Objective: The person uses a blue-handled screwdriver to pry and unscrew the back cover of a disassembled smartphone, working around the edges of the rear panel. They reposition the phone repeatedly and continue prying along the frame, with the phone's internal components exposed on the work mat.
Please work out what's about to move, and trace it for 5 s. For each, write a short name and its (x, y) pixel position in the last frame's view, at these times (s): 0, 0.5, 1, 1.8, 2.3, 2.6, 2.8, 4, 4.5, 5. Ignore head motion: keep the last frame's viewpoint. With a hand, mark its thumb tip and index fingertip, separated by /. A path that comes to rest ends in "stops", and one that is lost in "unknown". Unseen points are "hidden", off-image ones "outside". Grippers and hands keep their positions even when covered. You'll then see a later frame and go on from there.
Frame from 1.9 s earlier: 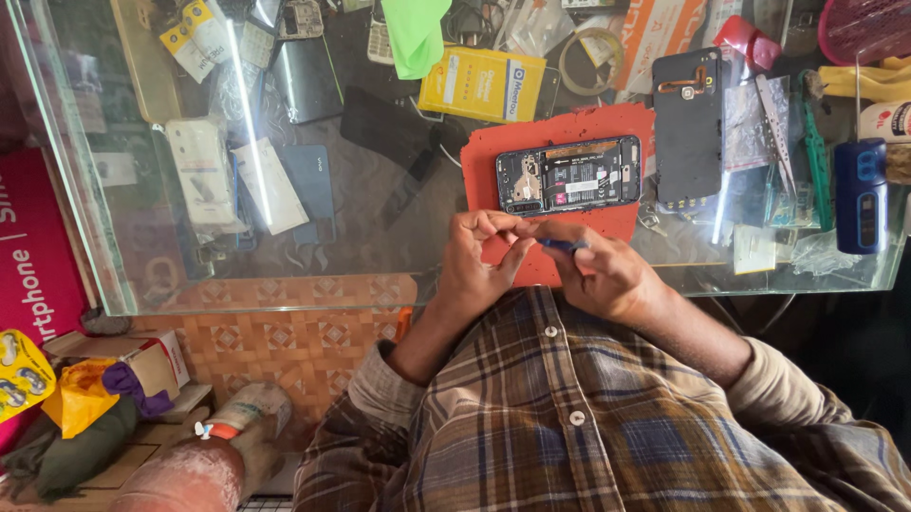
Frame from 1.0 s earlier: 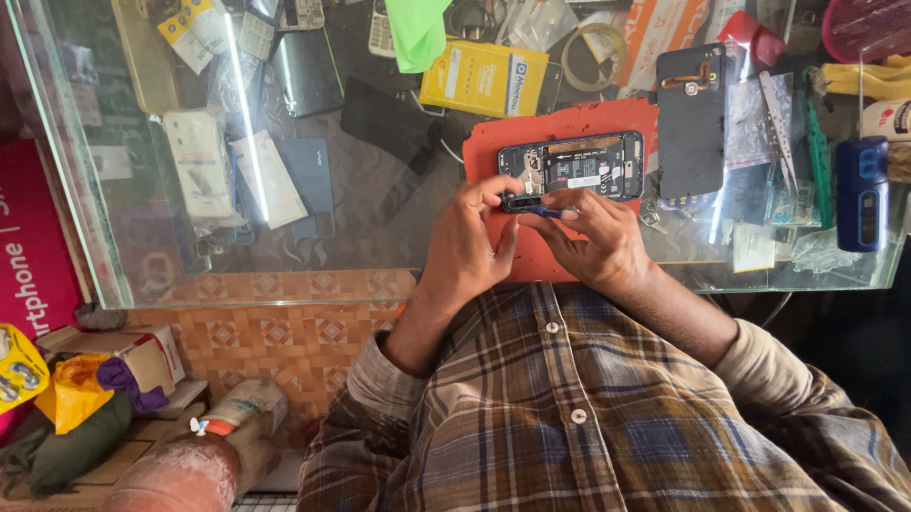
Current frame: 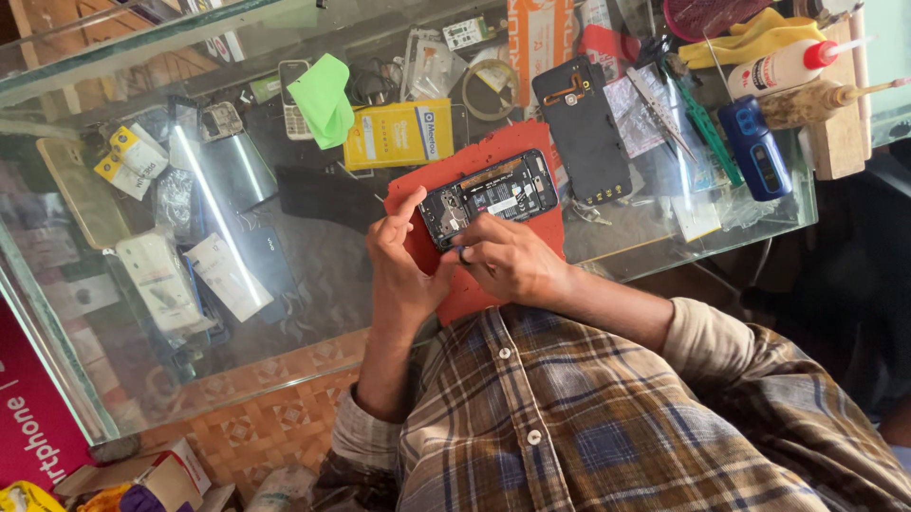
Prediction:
small blue precision screwdriver: (461, 252) (463, 252) (465, 246) (457, 247) (481, 235) (474, 242) (463, 244) (625, 139) stops
black phone back cover with orange flex cable: (584, 128) (584, 128) (584, 128) (584, 128) (584, 128) (584, 128) (584, 128) (584, 128) (584, 128) (561, 135)
dark blue electric driver with metal shaft: (754, 148) (754, 148) (754, 148) (754, 148) (754, 148) (754, 148) (754, 148) hidden hidden (723, 153)
silver metal tweezers: (658, 111) (658, 111) (658, 111) (658, 111) (658, 111) (658, 111) (658, 111) (689, 51) hidden hidden
left hand: (461, 246)/(407, 215) (458, 248)/(409, 217) (438, 255)/(408, 220) (433, 257)/(403, 217) (445, 253)/(402, 211) (444, 254)/(399, 212) (443, 255)/(400, 215) (562, 166)/(508, 81) (571, 159)/(516, 58) (558, 160)/(518, 64)
right hand: (456, 266)/(464, 254) (462, 263)/(465, 257) (455, 262)/(469, 250) (460, 258)/(462, 250) (477, 245)/(500, 232) (471, 249)/(486, 237) (471, 258)/(480, 249) (686, 90)/(702, 92) outside (705, 172)/(741, 154)

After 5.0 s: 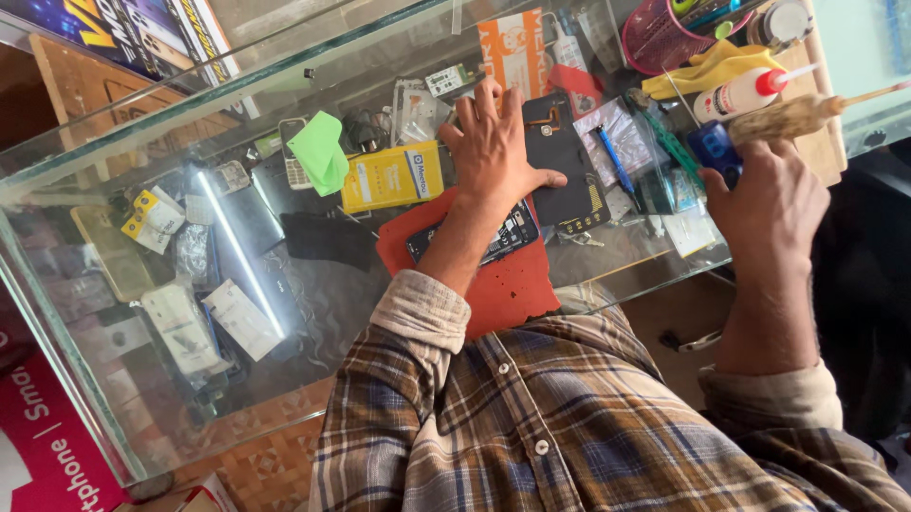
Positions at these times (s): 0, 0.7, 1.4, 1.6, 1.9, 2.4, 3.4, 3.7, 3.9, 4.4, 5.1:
black phone back cover with orange flex cable: (559, 158) (543, 144) (477, 227) (466, 252) (445, 261) (414, 256) (365, 280) (360, 277) (356, 275) (370, 273) (424, 228)
dark blue electric driver with metal shaft: (720, 159) (711, 174) (711, 174) (715, 159) (718, 156) (751, 167) (548, 251) (549, 241) (548, 249) (603, 165) (532, 281)
left hand: (559, 182)/(510, 98) (541, 127)/(492, 80) (482, 204)/(470, 169) (470, 231)/(450, 193) (468, 257)/(425, 198) (439, 253)/(408, 217) (405, 273)/(376, 227) (401, 267)/(377, 219) (391, 271)/(378, 221) (369, 288)/(365, 225) (446, 248)/(423, 196)
right hand: (706, 179)/(739, 158) (761, 129)/(809, 130) (775, 121)/(862, 89) (703, 169)/(749, 147) (709, 178)/(738, 154) (745, 191)/(784, 177) (560, 226)/(547, 187) (558, 209)/(554, 171) (558, 223)/(550, 189) (627, 114)/(599, 99) (536, 243)/(506, 259)

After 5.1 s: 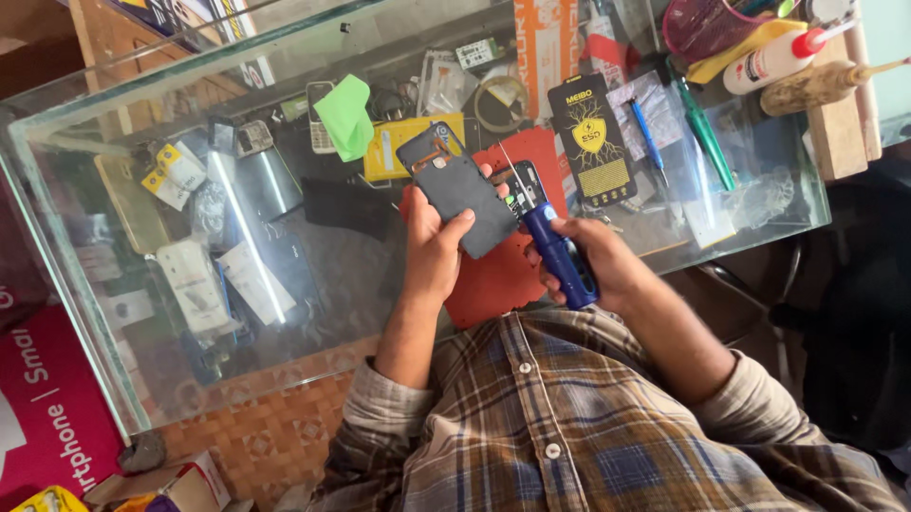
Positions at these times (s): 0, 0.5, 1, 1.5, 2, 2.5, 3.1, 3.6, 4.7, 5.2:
black phone back cover with orange flex cable: (458, 189) (452, 185) (439, 190) (449, 202) (446, 200) (463, 208) (441, 197) (419, 178) (388, 184) (389, 184)
dark blue electric driver with metal shaft: (559, 256) (576, 243) (582, 252) (582, 248) (586, 259) (590, 244) (591, 263) (581, 263) (556, 282) (557, 279)
left hand: (473, 218)/(454, 163) (467, 188)/(450, 152) (453, 196)/(419, 149) (459, 215)/(428, 163) (461, 210)/(434, 161) (474, 226)/(442, 172) (458, 206)/(434, 162) (442, 187)/(400, 146) (359, 216)/(415, 141) (363, 218)/(422, 145)
right hand: (564, 221)/(530, 237) (570, 256)/(567, 216) (584, 278)/(574, 222) (582, 266)/(575, 217) (587, 279)/(577, 227) (589, 269)/(582, 217) (592, 285)/(582, 234) (582, 281)/(572, 231) (555, 298)/(550, 250) (555, 292)/(552, 247)

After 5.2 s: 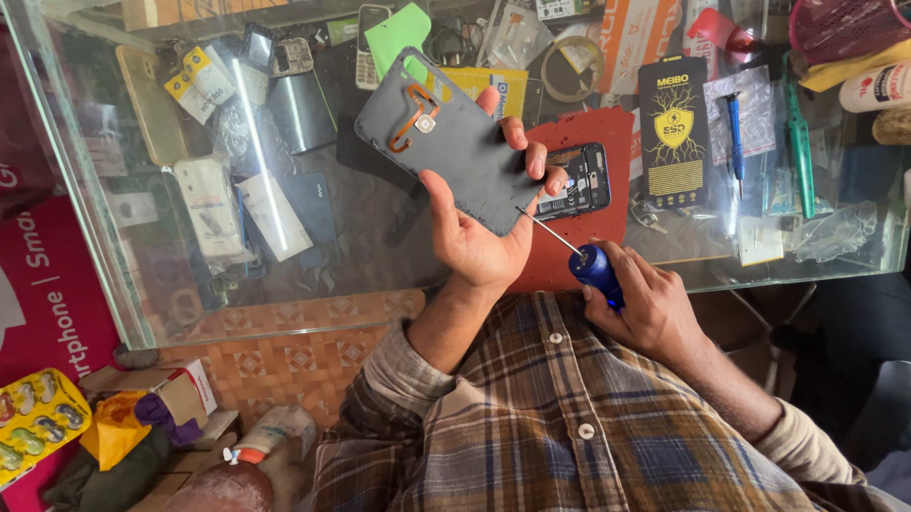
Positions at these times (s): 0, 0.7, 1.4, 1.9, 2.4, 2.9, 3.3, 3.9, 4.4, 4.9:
black phone back cover with orange flex cable: (450, 142) (447, 144) (448, 143) (449, 142) (448, 140) (448, 140) (449, 142) (451, 140) (487, 135) (501, 138)
left hand: (416, 176)/(493, 104) (410, 174)/(489, 106) (411, 172)/(503, 108) (413, 165)/(506, 107) (416, 161)/(506, 106) (407, 161)/(501, 101) (403, 168)/(503, 104) (396, 172)/(503, 107) (399, 185)/(522, 110) (404, 191)/(546, 123)

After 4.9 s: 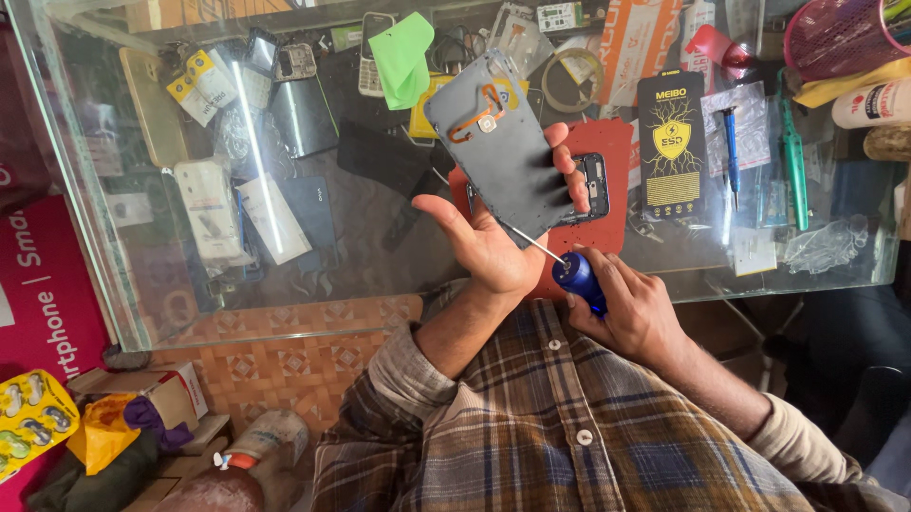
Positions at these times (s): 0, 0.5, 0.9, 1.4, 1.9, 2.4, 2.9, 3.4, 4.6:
black phone back cover with orange flex cable: (500, 149) (512, 150) (523, 151) (569, 146) (576, 182) (590, 192) (585, 185) (582, 184) (594, 175)
dark blue electric driver with metal shaft: (581, 283) (579, 282) (587, 283) (614, 268) (599, 266) (600, 265) (595, 266) (595, 266) (600, 260)
left hand: (404, 199)/(544, 136) (417, 200)/(567, 148) (428, 187)/(561, 147) (544, 193)/(534, 146) (550, 197)/(553, 159) (565, 202)/(562, 178) (559, 196)/(555, 179) (556, 192)/(556, 187) (560, 204)/(565, 173)
right hand: (574, 294)/(582, 245) (573, 293)/(580, 243) (580, 292)/(587, 243) (603, 279)/(625, 217) (588, 275)/(608, 223) (586, 272)/(611, 227) (583, 274)/(606, 224) (583, 277)/(607, 226) (585, 268)/(610, 220)

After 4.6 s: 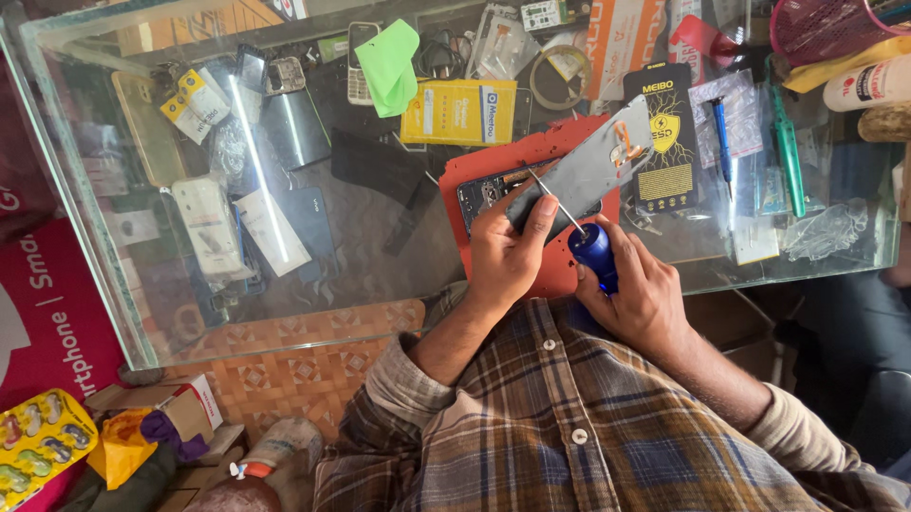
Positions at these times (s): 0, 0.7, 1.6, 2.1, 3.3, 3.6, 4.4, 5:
black phone back cover with orange flex cable: (584, 171) (546, 202) (564, 269) (558, 259) (549, 238) (540, 224) stops
dark blue electric driver with metal shaft: (595, 256) (619, 235) (637, 244) (658, 231) (680, 227) (625, 245) (607, 245) (611, 248)
left hand: (551, 201)/(555, 171) (523, 206)/(524, 177) (580, 247)/(591, 197) (584, 215)/(596, 200) (553, 200)/(564, 170) (555, 189)/(560, 152) (557, 182)/(556, 177) (547, 181)/(546, 167)
right hand: (581, 265)/(603, 216) (604, 244)/(632, 197) (639, 232)/(626, 207) (648, 251)/(660, 179) (659, 242)/(680, 180) (613, 256)/(633, 199) (594, 255)/(621, 199) (595, 256)/(620, 204)

